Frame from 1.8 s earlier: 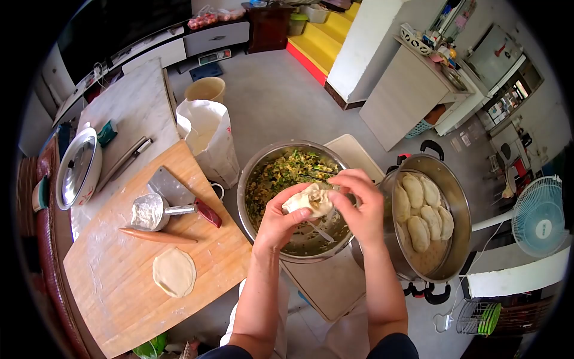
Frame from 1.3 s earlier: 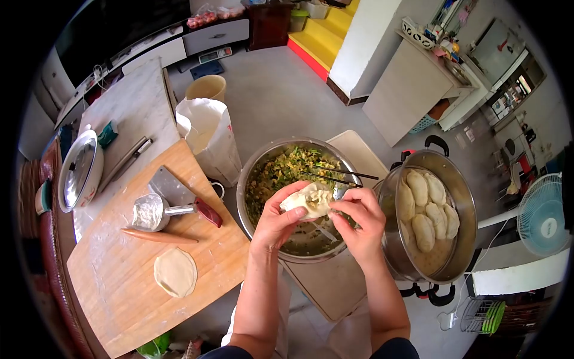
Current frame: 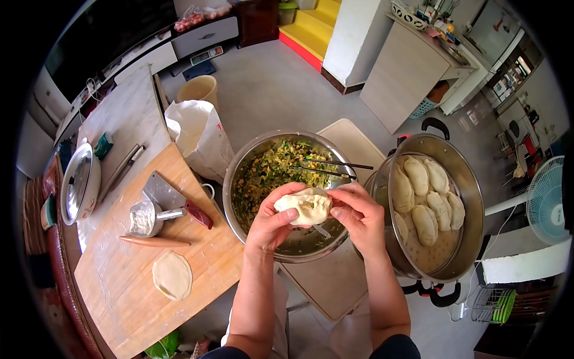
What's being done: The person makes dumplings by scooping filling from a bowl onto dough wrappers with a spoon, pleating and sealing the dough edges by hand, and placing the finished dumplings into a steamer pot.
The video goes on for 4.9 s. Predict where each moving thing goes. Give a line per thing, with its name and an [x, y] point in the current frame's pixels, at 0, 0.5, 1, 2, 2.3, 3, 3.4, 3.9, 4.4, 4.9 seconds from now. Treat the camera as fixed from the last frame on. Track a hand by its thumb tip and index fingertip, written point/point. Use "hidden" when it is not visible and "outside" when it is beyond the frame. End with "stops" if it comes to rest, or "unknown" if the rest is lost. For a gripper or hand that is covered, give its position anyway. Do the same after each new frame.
pleated dumpling: [305, 206] [306, 211] [309, 212] [313, 215] [312, 215] [312, 219] [311, 217] [309, 210] [318, 209] [311, 213]
left hand: [294, 211]/[300, 185] [297, 216]/[303, 188] [302, 219]/[308, 191] [315, 222]/[319, 197] [310, 216]/[316, 197] [318, 216]/[322, 201] [318, 222]/[321, 197] [310, 214]/[313, 193] [321, 229]/[315, 179] [321, 234]/[314, 183]
right hand: [329, 214]/[330, 193] [330, 210]/[333, 202] [329, 213]/[333, 199] [326, 216]/[329, 198] [336, 216]/[334, 201] [328, 218]/[328, 207] [331, 215]/[333, 207] [329, 219]/[335, 187] [321, 225]/[324, 185] [327, 220]/[335, 193]

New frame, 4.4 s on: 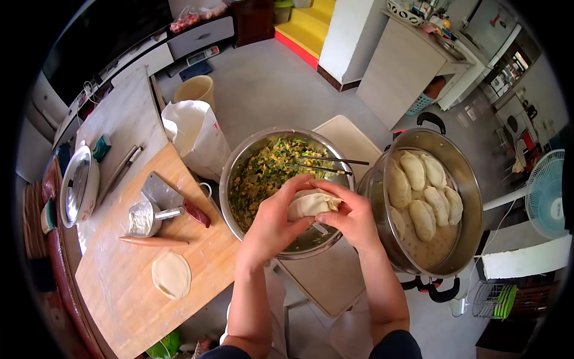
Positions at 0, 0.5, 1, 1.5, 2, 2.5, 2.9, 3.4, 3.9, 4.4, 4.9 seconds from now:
left hand: [315, 224]/[308, 175] [316, 229]/[308, 179] [315, 225]/[309, 180] [323, 226]/[318, 183] [325, 231]/[322, 190] [325, 229]/[323, 190] [322, 228]/[318, 189] [323, 230]/[321, 191] [324, 231]/[322, 192] [317, 229]/[311, 190] [316, 231]/[310, 193]
right hand: [316, 220]/[319, 180] [322, 215]/[328, 187] [333, 212]/[339, 203] [336, 209]/[337, 207] [335, 208]/[339, 199] [335, 207]/[337, 199] [333, 211]/[336, 196] [335, 212]/[337, 200] [330, 210]/[332, 200] [322, 219]/[331, 195] [321, 226]/[331, 196]

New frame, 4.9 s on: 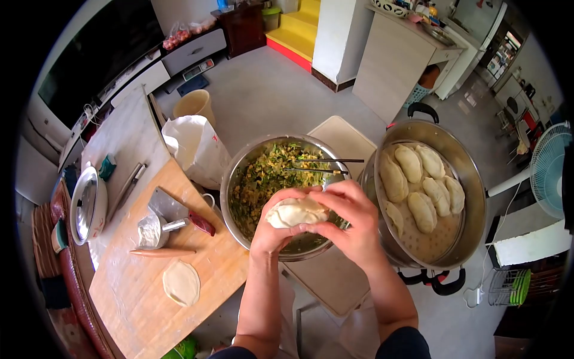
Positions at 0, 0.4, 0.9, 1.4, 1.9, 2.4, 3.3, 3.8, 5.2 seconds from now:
pleated dumpling: [297, 213] [285, 219] [289, 222] [289, 220] [289, 212] [293, 213] [226, 236] [132, 292] [101, 292]
left hand: [309, 230]/[300, 195] [293, 240]/[280, 208] [298, 243]/[289, 216] [297, 240]/[286, 209] [301, 230]/[293, 199] [311, 230]/[304, 198] [239, 257]/[228, 213] [138, 303]/[130, 280] [112, 298]/[101, 273]
right hand: [311, 225]/[317, 195] [318, 225]/[323, 206] [319, 220]/[318, 210] [320, 224]/[320, 206] [318, 222]/[319, 202] [316, 218]/[317, 205] [264, 216]/[261, 198] [153, 239]/[152, 234] [98, 289]/[87, 278]

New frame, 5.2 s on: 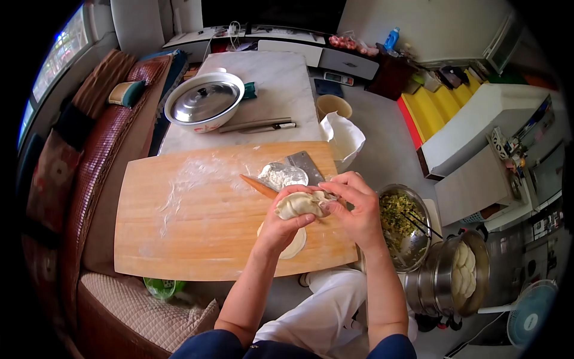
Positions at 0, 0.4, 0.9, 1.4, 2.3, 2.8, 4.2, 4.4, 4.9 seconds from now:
pleated dumpling: [303, 205] [327, 217] [347, 239] [346, 249] [373, 259] [439, 289] [459, 305] [455, 308] [454, 307]
left hand: [315, 217]/[308, 189] [343, 233]/[340, 204] [364, 252]/[367, 222] [372, 258]/[373, 230] [371, 274]/[367, 234] [442, 306]/[449, 282] [446, 247]/[442, 224] unknown
right hand: [323, 203]/[323, 187] [346, 216]/[347, 206] [359, 246]/[359, 236] [351, 261]/[349, 246] [375, 276]/[414, 232] [447, 304]/[442, 269] [472, 309]/[470, 298] [465, 311]/[463, 301] [460, 310]/[461, 297]

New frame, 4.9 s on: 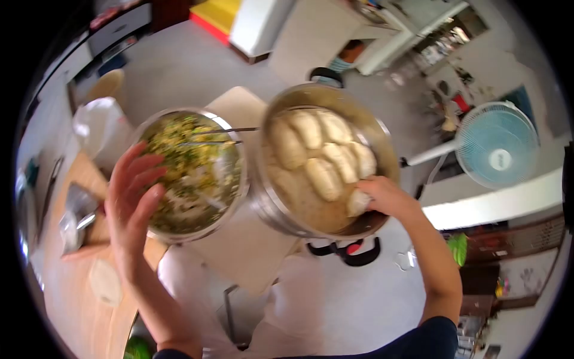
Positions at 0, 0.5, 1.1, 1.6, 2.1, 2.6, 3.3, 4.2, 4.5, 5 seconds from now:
round dough wrapper: [105, 282] [105, 282] [109, 281] [100, 282] [104, 283] [116, 266] [121, 266] [88, 273] [86, 284] [109, 244]
left hand: [159, 186]/[141, 145] [71, 283]/[68, 278] [94, 282]/[90, 277] [98, 294]/[95, 289] [93, 290]/[92, 280] [95, 278]/[87, 268] [96, 275]/[98, 274] [90, 276]/[97, 265] [75, 290]/[73, 271] [88, 241]/[93, 220]
right hand: [368, 208]/[356, 188] [289, 259]/[273, 239] [129, 301]/[121, 293] [97, 283]/[100, 283] [100, 279]/[100, 280] [118, 252]/[113, 252] [126, 254]/[125, 251] [91, 289]/[79, 271] [104, 290]/[93, 280] [160, 258]/[157, 249]

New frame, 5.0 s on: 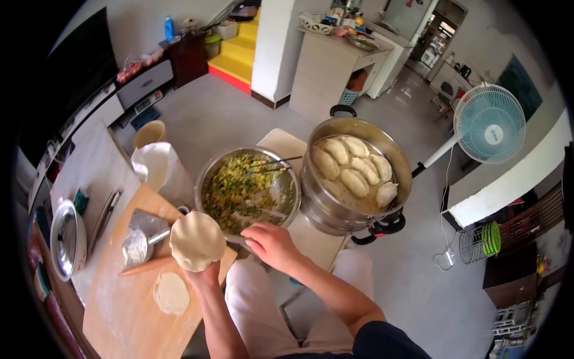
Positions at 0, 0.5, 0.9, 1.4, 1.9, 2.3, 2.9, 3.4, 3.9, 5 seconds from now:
round dough wrapper: [197, 241] [194, 208] [186, 210] [188, 212] [187, 211] [188, 210] [195, 205] [198, 204] [211, 196] [196, 203]
metal spoon: [274, 214] [265, 210] [265, 204] [232, 199] [242, 205] [243, 208] [239, 199] [240, 185] [222, 187] [248, 198]
left hand: [175, 240]/[181, 224] [175, 213]/[179, 198] [168, 214]/[173, 200] [170, 214]/[174, 199] [169, 215]/[174, 200] [172, 215]/[176, 201] [178, 207]/[185, 193] [180, 206]/[189, 192] [190, 194]/[201, 181] [174, 202]/[183, 185]
right hand: [249, 241]/[247, 234] [279, 207]/[279, 207] [275, 202]/[275, 203] [240, 200]/[245, 202] [251, 201]/[255, 206] [245, 206]/[249, 210] [241, 198]/[244, 199] [246, 186]/[247, 186] [241, 192]/[233, 185] [253, 198]/[252, 196]

